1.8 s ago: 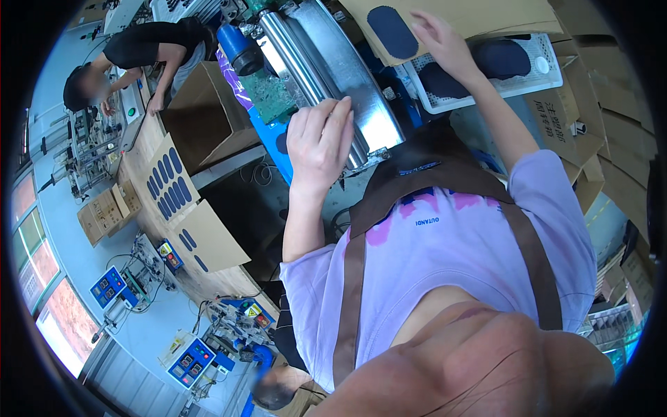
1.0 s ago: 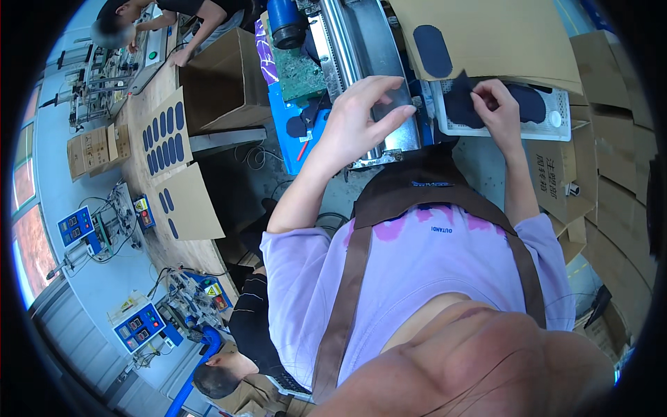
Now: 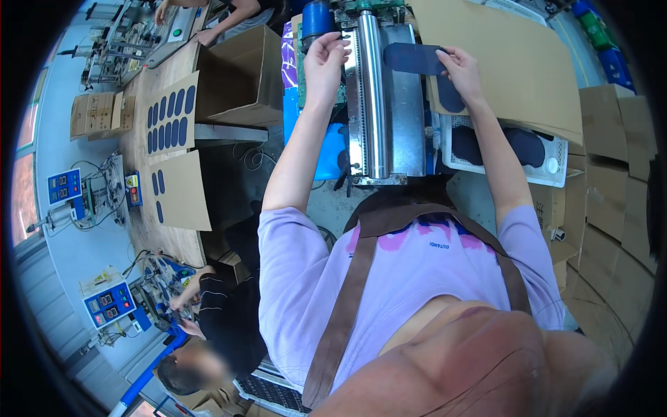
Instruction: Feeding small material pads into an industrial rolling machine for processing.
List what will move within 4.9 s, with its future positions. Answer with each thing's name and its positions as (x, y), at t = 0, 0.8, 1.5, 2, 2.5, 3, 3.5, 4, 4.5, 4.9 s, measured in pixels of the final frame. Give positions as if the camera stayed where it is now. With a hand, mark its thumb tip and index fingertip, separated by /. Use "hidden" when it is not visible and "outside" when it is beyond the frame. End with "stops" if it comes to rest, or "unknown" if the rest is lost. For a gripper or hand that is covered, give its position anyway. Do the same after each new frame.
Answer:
dark navy oval pad: (415, 58) (390, 56) (341, 45) (387, 41) (477, 71) (480, 84) stops
dark navy oval pad: hidden hidden hidden hidden hidden (495, 130) (478, 134) (485, 120) (431, 86) (412, 68)
left hand: (341, 45)/(345, 37) (353, 54)/(352, 53) (327, 45)/(327, 47) (390, 57)/(388, 52) (454, 110)/(468, 101) (418, 107)/(426, 96) (412, 108)/(418, 98) (445, 117)/(437, 122) (421, 78)/(427, 87) (336, 54)/(342, 45)
right hand: (441, 52)/(437, 51) (405, 50)/(410, 46) (416, 57)/(412, 48) (446, 64)/(425, 52) (495, 61)/(474, 51) (503, 78)/(503, 69) (475, 142)/(476, 139) (473, 123)/(474, 119) (459, 86)/(450, 83) (440, 69)/(437, 69)

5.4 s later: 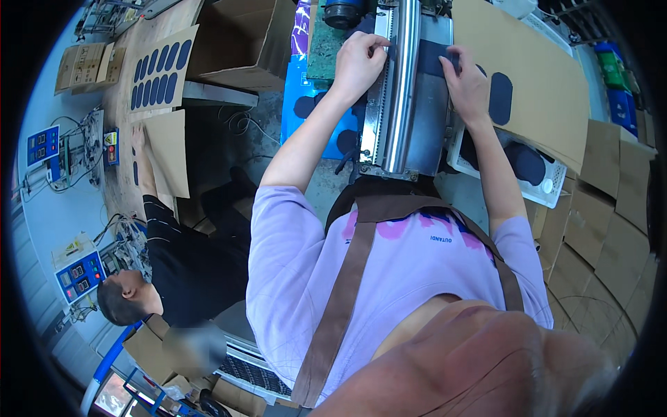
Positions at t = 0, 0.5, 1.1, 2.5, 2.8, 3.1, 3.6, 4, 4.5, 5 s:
dark navy oval pad: (429, 58) (410, 48) (386, 28) (525, 96) (527, 107) stops
dark navy oval pad: hidden hidden hidden (491, 145) (491, 145) (481, 145) (480, 155) (506, 148) (476, 99) (456, 64)
left hand: (383, 47)/(384, 45) (386, 43)/(382, 45) (370, 26)/(366, 25) (474, 99)/(492, 90) (461, 98)/(476, 87) (459, 106)/(472, 95) (445, 111)/(452, 99) (475, 131)/(464, 121) (475, 91)/(477, 94) (403, 25)/(408, 17)
right hand: (446, 61)/(447, 52) (432, 55)/(432, 53) (457, 73)/(451, 68) (543, 91)/(541, 85) (511, 131)/(510, 126) (483, 147)/(484, 143) (486, 159)/(487, 154) (516, 153)/(520, 148) (503, 90)/(494, 80) (485, 64)/(474, 72)

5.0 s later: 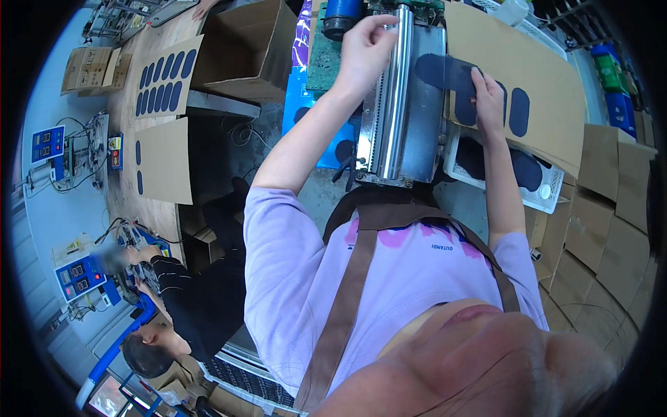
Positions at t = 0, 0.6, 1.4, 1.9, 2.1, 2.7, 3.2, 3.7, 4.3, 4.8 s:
dark navy oval pad: (447, 73) (430, 71) (400, 64) (402, 70) (471, 80) (542, 116) (544, 132) stops
dark navy oval pad: hidden hidden hidden hidden hidden (481, 163) (481, 163) (481, 163) (502, 166) (470, 126)
left hand: (394, 35)/(399, 27) (377, 59)/(383, 57) (385, 60)/(382, 59) (394, 68)/(388, 67) (468, 102)/(468, 99) (501, 167)/(511, 160) (475, 197)/(481, 190) (486, 213)/(489, 210) (511, 199)/(498, 183) (488, 137)/(493, 146)
right hand: (476, 72)/(466, 80) (449, 67)/(451, 73) (444, 75)/(444, 67) (478, 129)/(468, 117) (495, 112)/(465, 102) (558, 111)/(546, 102) (507, 162)/(505, 152) (493, 178)/(493, 174) (525, 184)/(525, 185) (508, 149)/(504, 119)

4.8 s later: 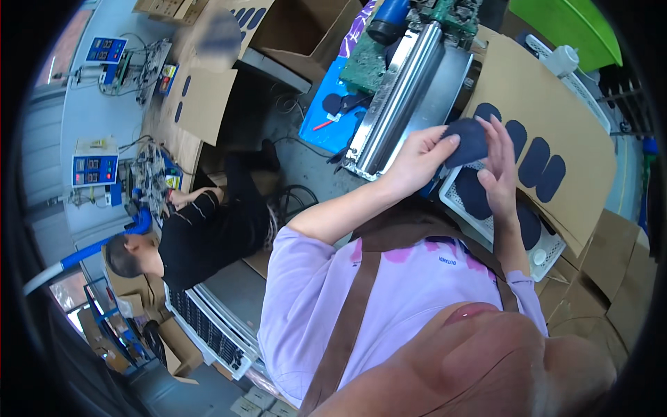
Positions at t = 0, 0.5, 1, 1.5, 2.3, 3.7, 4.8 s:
dark navy oval pad: (465, 142) (464, 88) (456, 79) (450, 66) (425, 62) (564, 205) (569, 198)
dark navy oval pad: (474, 194) (474, 194) (474, 194) (474, 194) (474, 194) (474, 194) (482, 206)
left hand: (457, 141)/(463, 153) (413, 52)/(422, 47) (382, 50)/(393, 46) (406, 60)/(405, 62) (406, 53)/(405, 59) (472, 206)/(480, 199) (483, 196)/(482, 194)
right hand: (476, 159)/(480, 129) (480, 88)/(473, 82) (461, 73)/(460, 65) (442, 72)/(438, 65) (495, 109)/(486, 104) (580, 196)/(578, 188) (576, 207)/(584, 199)

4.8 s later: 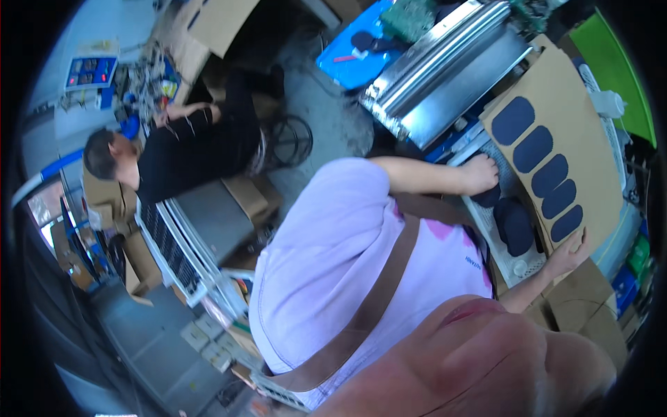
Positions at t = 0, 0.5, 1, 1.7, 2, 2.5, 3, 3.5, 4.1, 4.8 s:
dark navy oval pad: (485, 190) (504, 200) (518, 219) (511, 54) (502, 46) (483, 37) (497, 41) (480, 20) (536, 123) (590, 236)
left hand: (491, 180)/(490, 178) (501, 188)/(499, 184) (512, 203)/(523, 193) (465, 147)/(476, 144) (430, 2)/(441, 2) (452, 3)/(453, 5) (484, 26)/(475, 29) (474, 5)/(470, 10) (525, 168)/(526, 164) (507, 163)/(511, 159)
right hand: (577, 232)/(587, 229) (518, 201)/(523, 192) (534, 215)/(536, 205) (537, 61)/(531, 54) (525, 52)/(521, 45) (498, 38)/(502, 32) (513, 68)/(510, 56) (516, 107)/(511, 92) (557, 150)/(543, 121) (561, 278)/(564, 259)

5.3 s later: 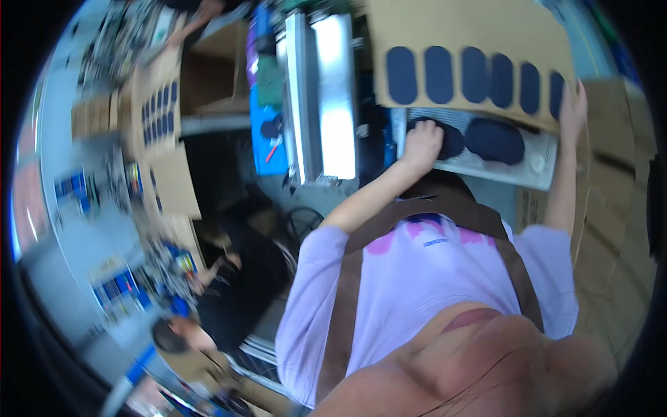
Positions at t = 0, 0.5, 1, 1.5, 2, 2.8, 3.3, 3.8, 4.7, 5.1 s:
dark navy oval pad: (438, 139) (459, 151) (483, 145) (387, 45) (355, 50) (336, 48) (323, 53) (294, 75) (409, 9) (402, 13)
left hand: (435, 142)/(434, 134) (442, 148)/(440, 145) (457, 152)/(452, 145) (387, 136)/(389, 124) (296, 164)/(300, 153) (289, 70)/(294, 67) (313, 59)/(316, 60) (283, 75)/(287, 75) (386, 151)/(394, 137) (356, 175)/(354, 160)
right hand: (564, 86)/(574, 80) (507, 124)/(509, 100) (477, 143)/(472, 132) (405, 52)/(391, 49) (364, 61)/(369, 66) (330, 66)/(347, 59) (363, 62)/(366, 51) (378, 92)/(370, 80) outside outside

